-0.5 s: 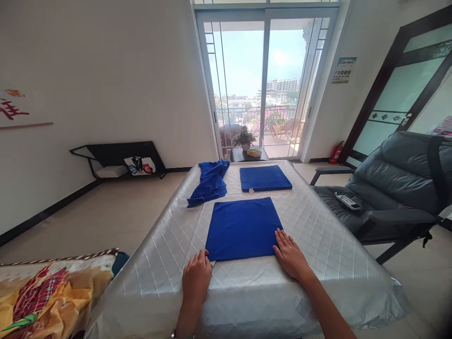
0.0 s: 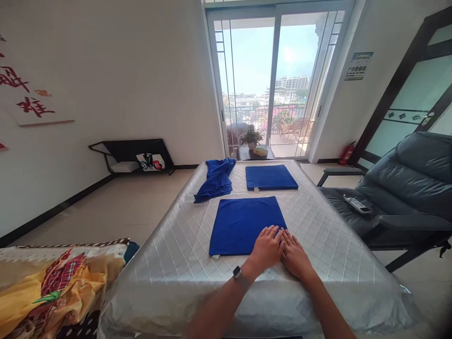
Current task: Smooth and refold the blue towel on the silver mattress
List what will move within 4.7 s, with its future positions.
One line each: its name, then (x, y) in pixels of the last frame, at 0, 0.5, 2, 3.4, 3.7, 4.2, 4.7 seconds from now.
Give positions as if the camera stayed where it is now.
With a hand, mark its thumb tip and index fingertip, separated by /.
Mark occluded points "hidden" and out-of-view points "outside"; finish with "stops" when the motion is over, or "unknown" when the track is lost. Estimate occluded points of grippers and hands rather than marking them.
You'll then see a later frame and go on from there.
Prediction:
left hand: (284, 243)/(283, 232) (260, 242)/(256, 227) (229, 243)/(217, 232) (231, 224)/(221, 216) (231, 224)/(221, 216) (230, 224)/(220, 216) (261, 222)/(253, 211)
right hand: (278, 246)/(278, 232) (275, 245)/(278, 231) (272, 226)/(275, 215) (273, 226)/(277, 215) (270, 218)/(274, 208) (269, 213)/(275, 205) (270, 213)/(274, 205)

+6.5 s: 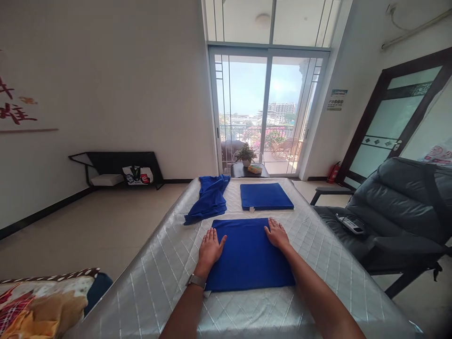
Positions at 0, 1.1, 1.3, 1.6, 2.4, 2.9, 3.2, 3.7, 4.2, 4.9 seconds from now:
left hand: (225, 237)/(214, 230) (246, 227)/(238, 220) (233, 227)/(227, 220) (228, 227)/(221, 220) (228, 227)/(220, 220) (271, 229)/(266, 221) (274, 230)/(270, 222) (237, 227)/(232, 220) (229, 228)/(221, 220) (229, 228)/(221, 220)

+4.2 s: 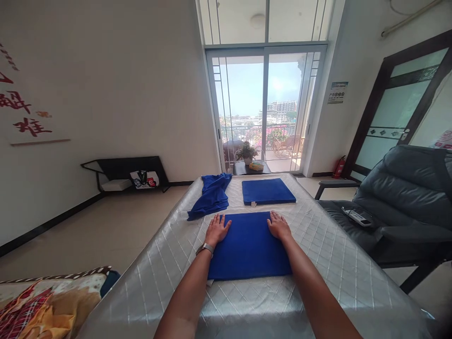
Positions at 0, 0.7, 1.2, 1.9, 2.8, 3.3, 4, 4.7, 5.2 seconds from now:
left hand: (230, 222)/(223, 215) (231, 222)/(223, 215) (230, 222)/(223, 215) (230, 223)/(223, 215) (282, 229)/(277, 219) (262, 230)/(255, 222) (231, 234)/(222, 225) (230, 233)/(221, 224) (284, 240)/(280, 229)

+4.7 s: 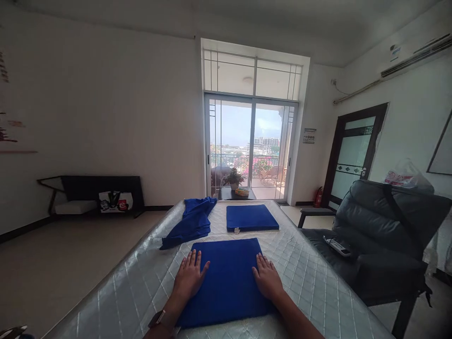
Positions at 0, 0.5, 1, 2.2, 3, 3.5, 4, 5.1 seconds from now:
left hand: (209, 264)/(201, 253) (266, 269)/(263, 257) (237, 274)/(230, 261) (208, 275)/(197, 262) (223, 300)/(219, 278) (202, 309)/(195, 285) (201, 310)/(193, 285) (215, 266)/(205, 255)
right hand: (254, 268)/(257, 255) (259, 273)/(256, 257) (255, 268)/(257, 255) (257, 288)/(261, 271) (258, 290)/(261, 271) (258, 290)/(262, 271) (253, 264)/(258, 253) (255, 265)/(257, 253)

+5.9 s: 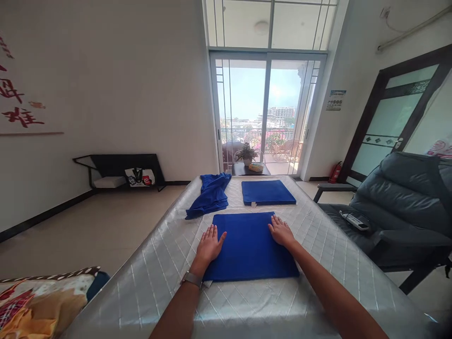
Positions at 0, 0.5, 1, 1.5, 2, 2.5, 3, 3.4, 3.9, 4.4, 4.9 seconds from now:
left hand: (226, 234)/(216, 227) (235, 236)/(228, 223) (281, 229)/(275, 221) (244, 228)/(235, 220) (228, 224)/(217, 219) (228, 224)/(217, 219) (240, 225)/(232, 216) (281, 218)/(276, 212) (262, 220)/(254, 214) (230, 220)/(221, 214) (231, 219)/(221, 214)

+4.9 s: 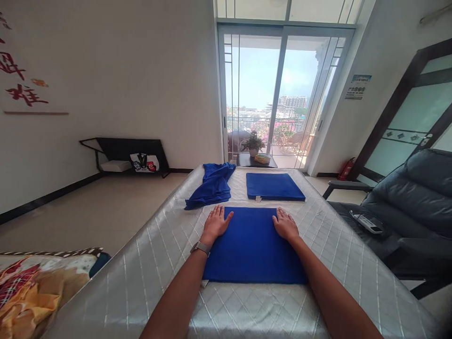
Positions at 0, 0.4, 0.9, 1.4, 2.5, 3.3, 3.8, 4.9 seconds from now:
left hand: (233, 214)/(222, 207) (233, 213)/(222, 206) (233, 213)/(223, 206) (235, 215)/(227, 205) (245, 232)/(237, 220) (234, 233)/(223, 221) (235, 232)/(225, 218) (228, 248)/(219, 231)
right hand: (274, 216)/(278, 209) (274, 216)/(277, 208) (275, 227)/(279, 217) (274, 227)/(279, 217) (274, 226)/(278, 217) (276, 232)/(279, 220) (277, 238)/(282, 227) (279, 239)/(281, 227)

